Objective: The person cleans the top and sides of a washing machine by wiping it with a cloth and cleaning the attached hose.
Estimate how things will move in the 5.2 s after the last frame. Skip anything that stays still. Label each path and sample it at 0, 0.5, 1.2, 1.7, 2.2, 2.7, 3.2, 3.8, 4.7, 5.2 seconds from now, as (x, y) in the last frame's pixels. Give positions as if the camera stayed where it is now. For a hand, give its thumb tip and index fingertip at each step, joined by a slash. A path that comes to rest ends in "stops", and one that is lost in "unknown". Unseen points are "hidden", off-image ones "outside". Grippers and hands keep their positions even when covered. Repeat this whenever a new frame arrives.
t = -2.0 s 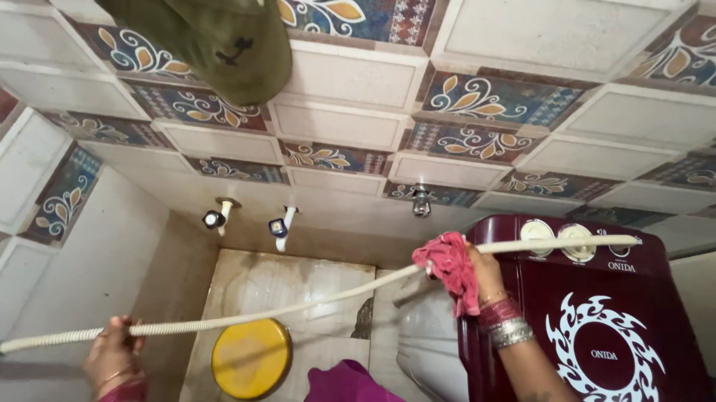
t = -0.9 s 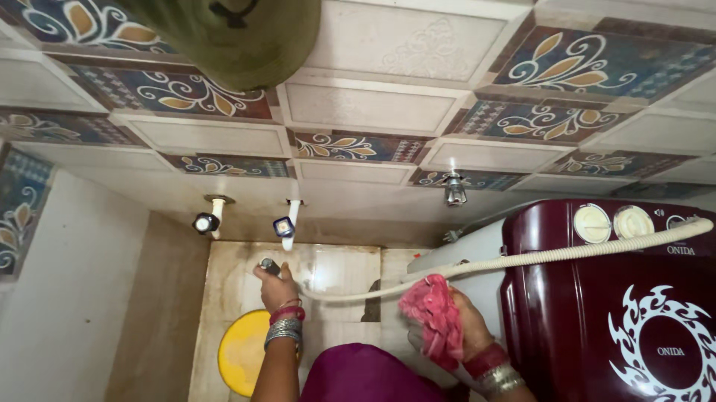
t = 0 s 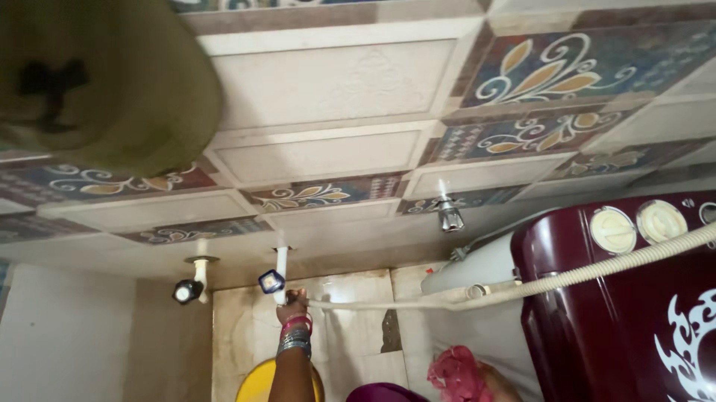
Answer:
pink cloth: (456, 375) (444, 374) (653, 313) (648, 309) (626, 325) outside (632, 279) (679, 368) outside outside
cream corrugated hose: (475, 301) (470, 307) (497, 285) stops
left hand: (305, 279)/(297, 284) (297, 293)/(275, 295) (621, 333)/(585, 297) (618, 338)/(580, 302) (603, 334)/(552, 300) (625, 348)/(587, 306) (610, 348)/(579, 309) (663, 399)/(669, 351) (703, 279)/(702, 240) outside
right hand: (468, 352)/(443, 355) (452, 357)/(442, 348) (647, 341)/(635, 314) (626, 319)/(612, 280) (616, 355)/(595, 337) outside/(709, 387) (620, 301)/(603, 285) (665, 399)/(647, 368) outside (698, 267)/(700, 226)

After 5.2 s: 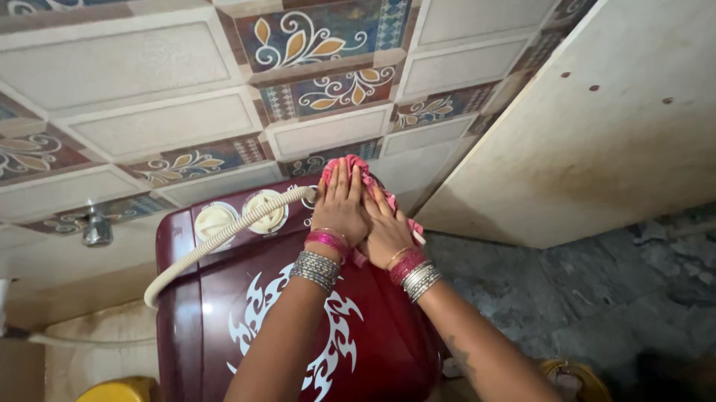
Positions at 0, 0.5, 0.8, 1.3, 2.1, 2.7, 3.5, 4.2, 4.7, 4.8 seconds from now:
pink cloth: (360, 192) (373, 227) (396, 287) (363, 360) (266, 274) (210, 246) (199, 283) (215, 383) outside (217, 398)
left hand: (360, 203)/(353, 164) (374, 243)/(363, 207) (394, 303)/(384, 262) (354, 382)/(356, 337) (245, 287)/(231, 256) (176, 268)/(172, 251) (161, 312)/(166, 298) outside outside outside
right hand: (355, 237)/(350, 197) (372, 277)/(367, 243) (385, 336)/(384, 297) outside/(351, 360) (245, 322)/(246, 283) (184, 287)/(175, 261) (162, 343)/(157, 312) outside outside/(251, 377) (236, 372)/(227, 346)

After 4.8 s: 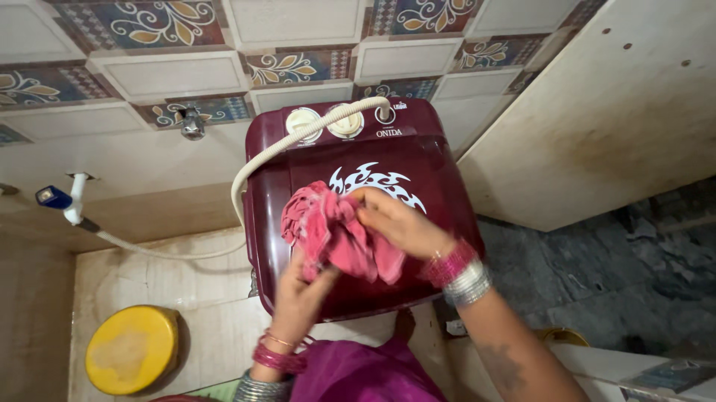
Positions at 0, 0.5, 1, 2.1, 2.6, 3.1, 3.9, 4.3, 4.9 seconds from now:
pink cloth: (338, 232) (311, 199) (315, 192) (326, 200) (402, 161) (427, 126) (429, 259) (388, 174) (303, 201)
left hand: (338, 274)/(340, 244) (308, 223)/(314, 209) (318, 233)/(317, 228) (340, 208)/(309, 186) (429, 171)/(397, 142) (409, 216)/(390, 174) (340, 301)/(315, 237) (315, 323)/(266, 266) (317, 318)/(259, 272)
right hand: (360, 211)/(345, 198) (329, 209)/(329, 195) (335, 159)/(330, 146) (308, 220)/(303, 184) (391, 182)/(390, 149) (422, 127)/(429, 101) (399, 273)/(400, 239) (361, 173)/(366, 146) (279, 218)/(266, 185)

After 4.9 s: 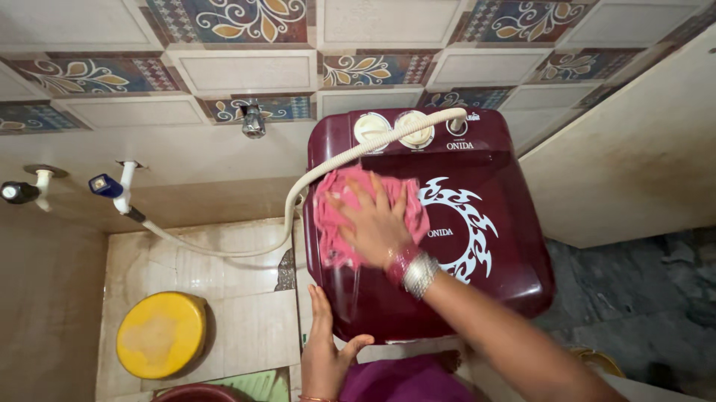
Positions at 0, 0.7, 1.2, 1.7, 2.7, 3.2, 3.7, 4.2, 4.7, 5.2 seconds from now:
pink cloth: (365, 214) (356, 236) (402, 310) (511, 291) (490, 198) (489, 127) (502, 182) (509, 261) (464, 215) (443, 171)
left hand: (374, 338)/(315, 286) (375, 339)/(321, 286) (355, 349)/(317, 290) (355, 341)/(313, 285) (485, 230)/(483, 194) (498, 145)/(497, 115) (521, 209)/(519, 175) (496, 303)/(502, 263) (451, 244)/(449, 209) (435, 197)/(426, 168)
right hand: (339, 231)/(327, 195) (336, 256)/(328, 222) (378, 354)/(370, 308) (506, 338)/(490, 289) (497, 222)/(495, 193) (501, 147)/(503, 117) (524, 210)/(523, 183) (503, 298)/(513, 264) (459, 238)/(460, 207) (440, 194)/(438, 164)

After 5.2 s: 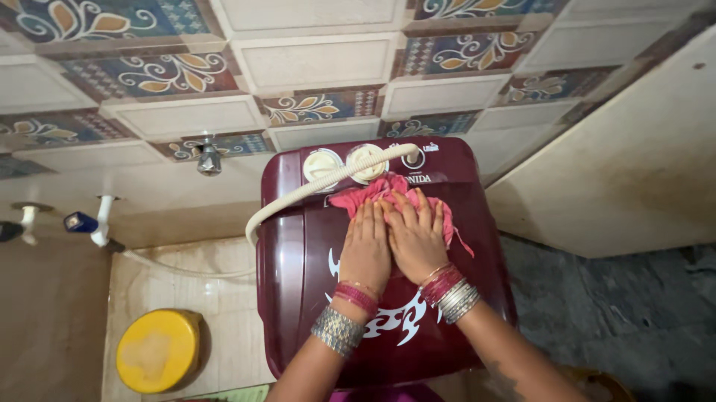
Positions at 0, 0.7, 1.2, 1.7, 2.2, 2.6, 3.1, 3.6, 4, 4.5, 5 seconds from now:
pink cloth: (392, 207) (310, 190) (303, 218) (300, 299) (349, 332) (390, 273) (404, 213) (466, 271) (485, 259) (456, 173) (457, 179)
left hand: (384, 233)/(375, 203) (292, 212)/(274, 188) (287, 243)/(273, 215) (278, 336)/(269, 297) (330, 372)/(343, 335) (376, 302)/(383, 268) (395, 237)/(392, 206) (478, 323)/(471, 279) (497, 302)/(490, 262) (463, 198)/(456, 170) (467, 214)/(462, 181)
right hand: (388, 231)/(385, 200) (292, 211)/(283, 187) (290, 240)/(281, 214) (283, 328)/(274, 293) (351, 372)/(352, 334) (390, 301)/(392, 267) (400, 236)/(401, 207) (481, 315)/(482, 279) (492, 299)/(500, 261) (465, 204)/(468, 172) (474, 212)/(472, 181)

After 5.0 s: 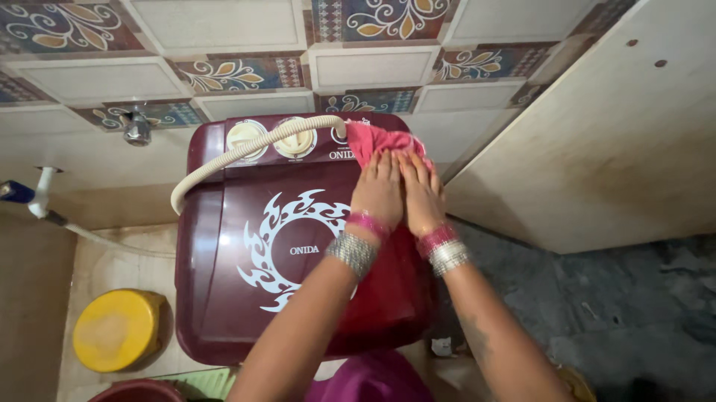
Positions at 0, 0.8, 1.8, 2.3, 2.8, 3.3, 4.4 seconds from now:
pink cloth: (387, 150) (310, 209) (244, 201) (244, 187) (214, 310) (221, 283) (232, 236)
left hand: (396, 186)/(392, 152) (301, 239)/(293, 203) (225, 218)/(219, 184) (227, 202)/(219, 173) (197, 354)/(183, 312) (226, 279)/(185, 270) (222, 228)/(220, 223)
right hand: (404, 184)/(402, 152) (303, 236)/(298, 201) (230, 221)/(219, 183) (224, 205)/(223, 169) (205, 340)/(190, 305) (244, 256)/(260, 221) (225, 274)/(237, 243)

